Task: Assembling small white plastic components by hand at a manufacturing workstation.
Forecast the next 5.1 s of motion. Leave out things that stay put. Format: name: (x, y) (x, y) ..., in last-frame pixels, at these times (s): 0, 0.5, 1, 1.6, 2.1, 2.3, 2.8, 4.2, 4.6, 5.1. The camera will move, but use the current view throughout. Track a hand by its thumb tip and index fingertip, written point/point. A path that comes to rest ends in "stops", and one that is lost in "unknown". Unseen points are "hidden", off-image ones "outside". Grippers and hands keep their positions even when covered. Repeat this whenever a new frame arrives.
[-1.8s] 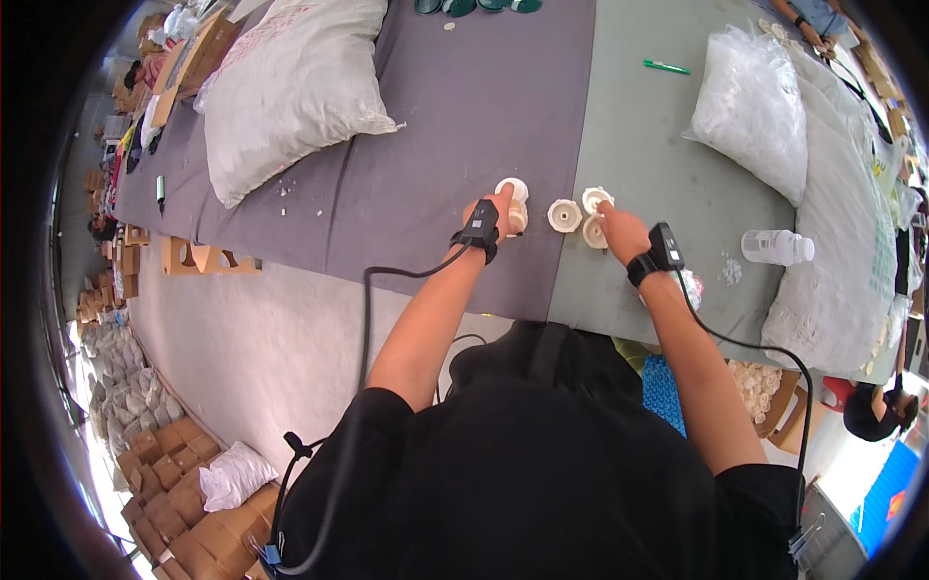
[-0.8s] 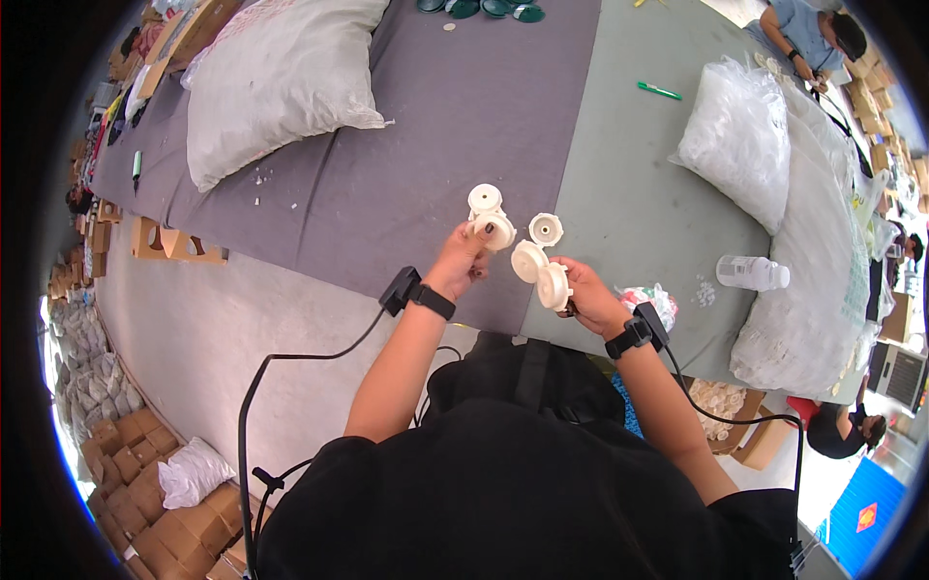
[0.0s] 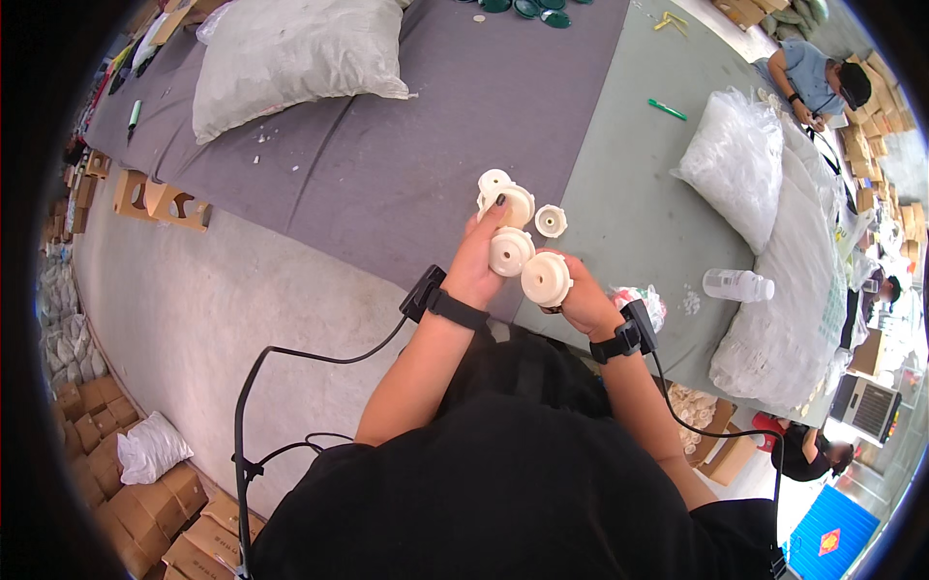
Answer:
cream plastic cap: (509, 204) (470, 207) (407, 240) (412, 240) (420, 222) (456, 186) (467, 179) (525, 206) (620, 367) (641, 551)
cream plastic cap: (509, 251) (486, 248) (426, 272) (431, 273) (441, 253) (475, 214) (482, 203) (524, 243) (601, 391) (620, 556)
cream plastic cap: (546, 278) (565, 240) (553, 222) (498, 214) (506, 203) (507, 200) (513, 211) (532, 275) (590, 418) (607, 572)
off-white plastic cap: (493, 183) (493, 183) (493, 183) (493, 183) (508, 181) (508, 177) (509, 181) (569, 258) (625, 427) outside
left hand: (497, 201)/(509, 201) (459, 206)/(475, 206) (399, 239)/(410, 237) (402, 240)/(410, 240) (416, 223)/(415, 224) (455, 183)/(442, 192) (466, 178)/(451, 184) (523, 204)/(508, 202) (623, 371)/(612, 353) (645, 553)/(642, 540)
right hand: (536, 278)/(523, 258) (554, 252)/(547, 245) (561, 218)/(574, 219) (510, 211)/(511, 192) (514, 201)/(519, 176) (520, 193)/(521, 183) (527, 176)/(529, 179) (568, 262)/(555, 261) (619, 428)/(612, 416) outside/(611, 575)

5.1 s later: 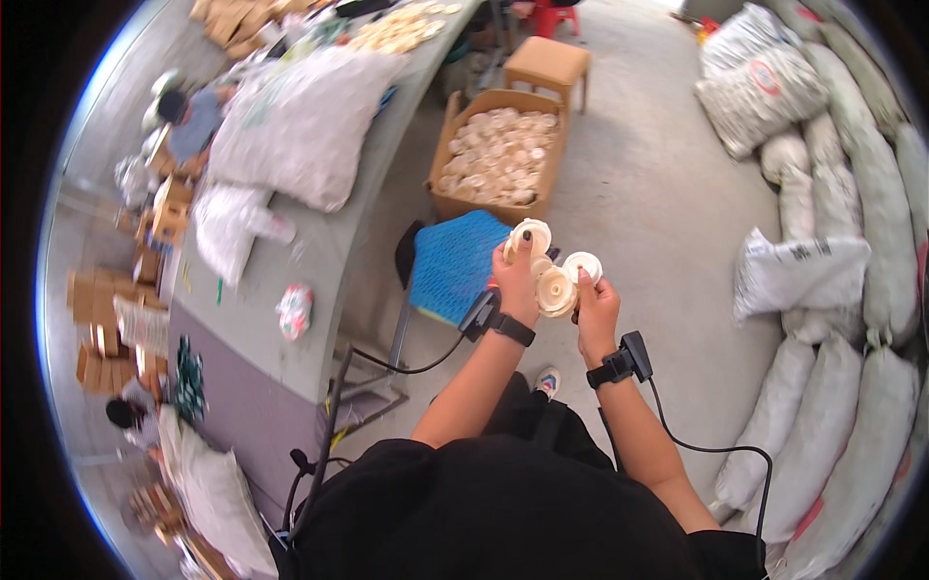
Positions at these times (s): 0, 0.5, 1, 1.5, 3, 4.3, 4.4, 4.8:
cream plastic cap: (531, 238) (617, 149) (598, 30) outside outside hidden hidden hidden
cream plastic cap: (540, 268) (624, 174) (610, 44) (575, 4) outside hidden hidden hidden
cream plastic cap: (555, 290) (638, 189) (626, 50) (591, 5) outside hidden hidden hidden
off-white plastic cap: (582, 270) (663, 172) (638, 34) outside outside hidden hidden hidden
left hand: (524, 236)/(517, 239) (615, 148)/(603, 152) (598, 27)/(589, 35) outside/(553, 2) outside/(467, 2) (421, 12)/(414, 26) (433, 15)/(429, 23) (483, 24)/(469, 24)
right hand: (582, 271)/(571, 276) (662, 179)/(654, 189) (640, 41)/(635, 49) outside/(589, 1) outside outside outside/(485, 3) (484, 15)/(481, 13)

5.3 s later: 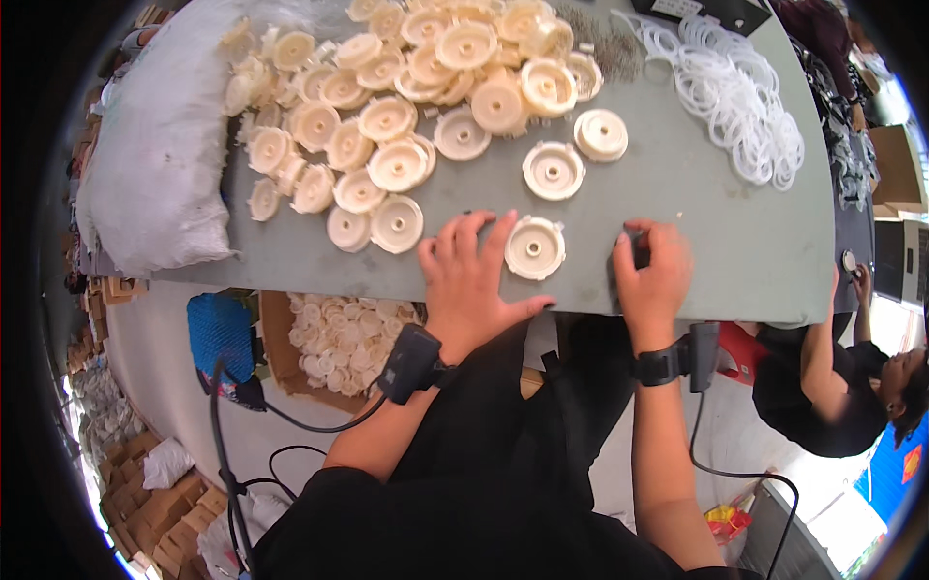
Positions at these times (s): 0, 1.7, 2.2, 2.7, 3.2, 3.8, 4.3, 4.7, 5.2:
cream plastic cap with tabs: (534, 248) (530, 238) (503, 202) (490, 194) (471, 186) (484, 197) (485, 197) (484, 195) (460, 191)
cream plastic cap: (547, 86) (587, 52) hidden hidden hidden hidden hidden hidden hidden
cream plastic cap: (498, 106) (498, 106) (509, 129) hidden hidden hidden hidden hidden hidden
left hand: (545, 290)/(511, 212) (536, 277)/(514, 211) (518, 242)/(482, 177) (511, 234)/(475, 167) (493, 220)/(452, 156) (500, 231)/(464, 167) (503, 232)/(464, 165) (503, 233)/(463, 165) (490, 223)/(444, 161)
right hand: (627, 241)/(634, 231) (593, 74)/(598, 58) (530, 132)/(529, 113) (528, 123)/(530, 110) (526, 133)/(523, 117) (518, 136)/(522, 133) (518, 128)/(517, 117) (554, 99)/(546, 83) (458, 110)/(452, 97)

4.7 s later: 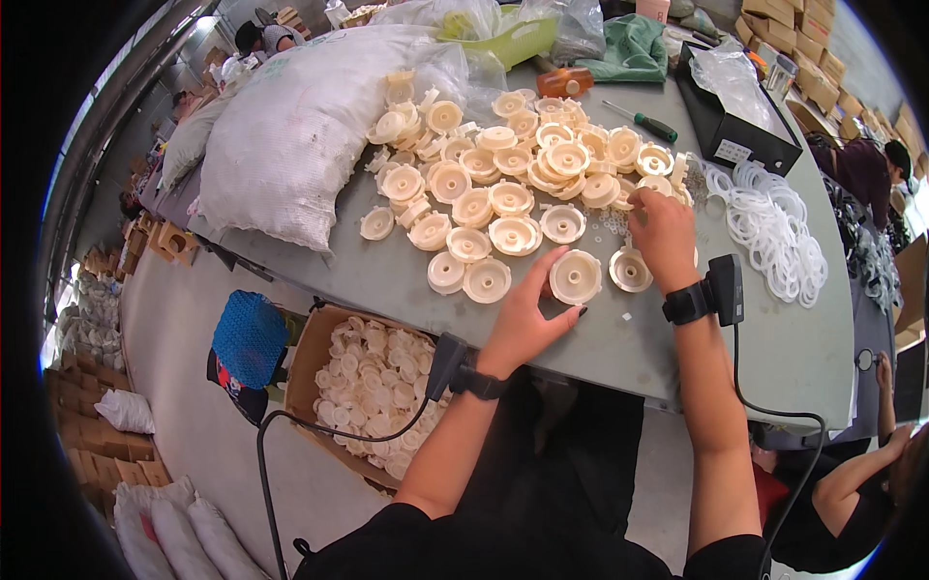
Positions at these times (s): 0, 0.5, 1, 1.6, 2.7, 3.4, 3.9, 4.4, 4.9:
cream plastic cap with tabs: (575, 277) (561, 267) (558, 257) (551, 255) (576, 304) (577, 306) (574, 304) (574, 300) (575, 296)
left hand: (582, 313)/(563, 251) (575, 300)/(552, 241) (575, 288)/(549, 235) (560, 283)/(548, 230) (579, 297)/(565, 273) (571, 300)/(574, 289) (573, 306)/(575, 290) (591, 321)/(570, 273) (584, 306)/(565, 276)
right hand: (636, 219)/(633, 205) (566, 209)/(563, 198) (557, 202)/(562, 194) (585, 256)/(576, 249) (706, 241)/(713, 238) (605, 289)/(594, 288) (593, 294)/(584, 290) (604, 295)/(594, 290) (592, 301)/(585, 297)

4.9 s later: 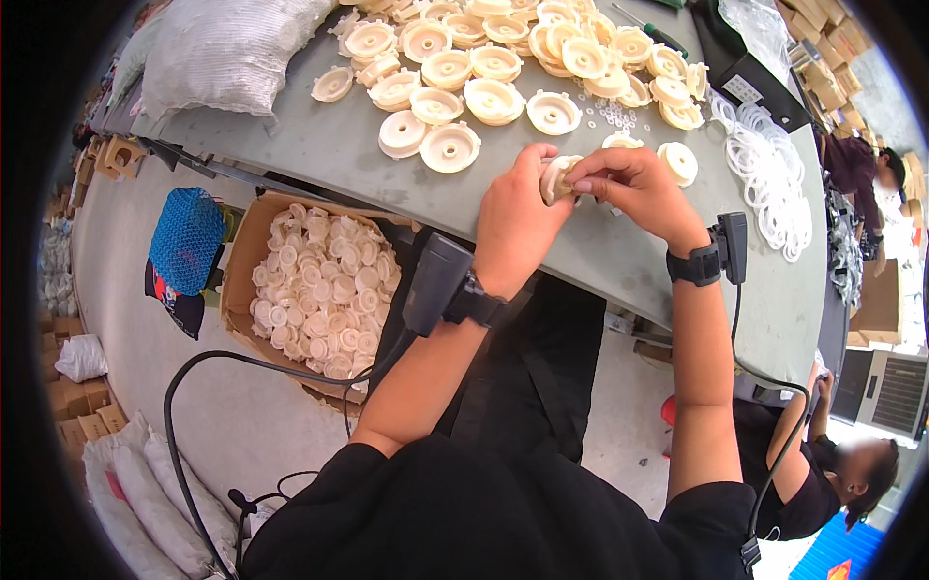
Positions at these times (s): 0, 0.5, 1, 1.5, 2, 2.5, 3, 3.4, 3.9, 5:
cream plastic cap with tabs: (560, 180) (571, 146) (573, 145) (566, 139) (569, 140) (571, 148) (567, 162) (553, 168) (522, 255) (361, 185)
left hand: (569, 193)/(551, 155) (579, 160)/(564, 129) (590, 159)/(572, 128) (581, 150)/(567, 126) (581, 151)/(568, 123) (569, 155)/(566, 130) (563, 159)/(578, 142) (542, 171)/(560, 127) (488, 245)/(537, 175) (351, 190)/(367, 148)
right hand: (581, 188)/(573, 182) (598, 159)/(591, 149) (594, 159)/(588, 149) (588, 153)/(583, 145) (586, 154)/(583, 146) (589, 161)/(598, 146) (615, 127)/(617, 121) (598, 124)/(602, 123) (555, 244)/(569, 225) (473, 167)/(469, 137)

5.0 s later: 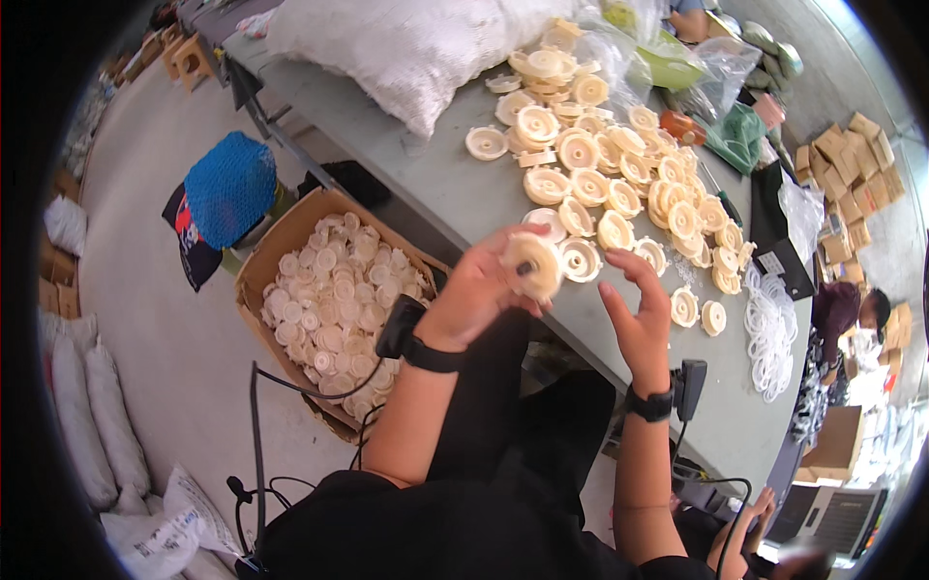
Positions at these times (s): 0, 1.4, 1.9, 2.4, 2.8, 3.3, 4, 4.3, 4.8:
cream plastic cap with tabs: (531, 267) (670, 337) (670, 337) (670, 337) (670, 337) (667, 329) stops
white silicone ring: hidden (753, 328) (777, 323) (674, 346) (664, 338) (660, 330) (661, 319) (660, 322) (656, 325)
left hand: (526, 269)/(540, 235) (653, 373)/(675, 348) (655, 373)/(683, 340) (666, 341)/(668, 331) (652, 333)/(650, 316) (648, 323)/(648, 312) (645, 307)/(644, 302) (646, 299)/(640, 300) (646, 306)/(649, 299)
right hand: (607, 288)/(614, 264) (746, 327)/(755, 324) (773, 319)/(776, 319) (676, 370)/(680, 362) (670, 356)/(679, 341) (671, 346)/(672, 340) (678, 330)/(678, 326) (681, 323)/(681, 323) (675, 328)/(675, 323)

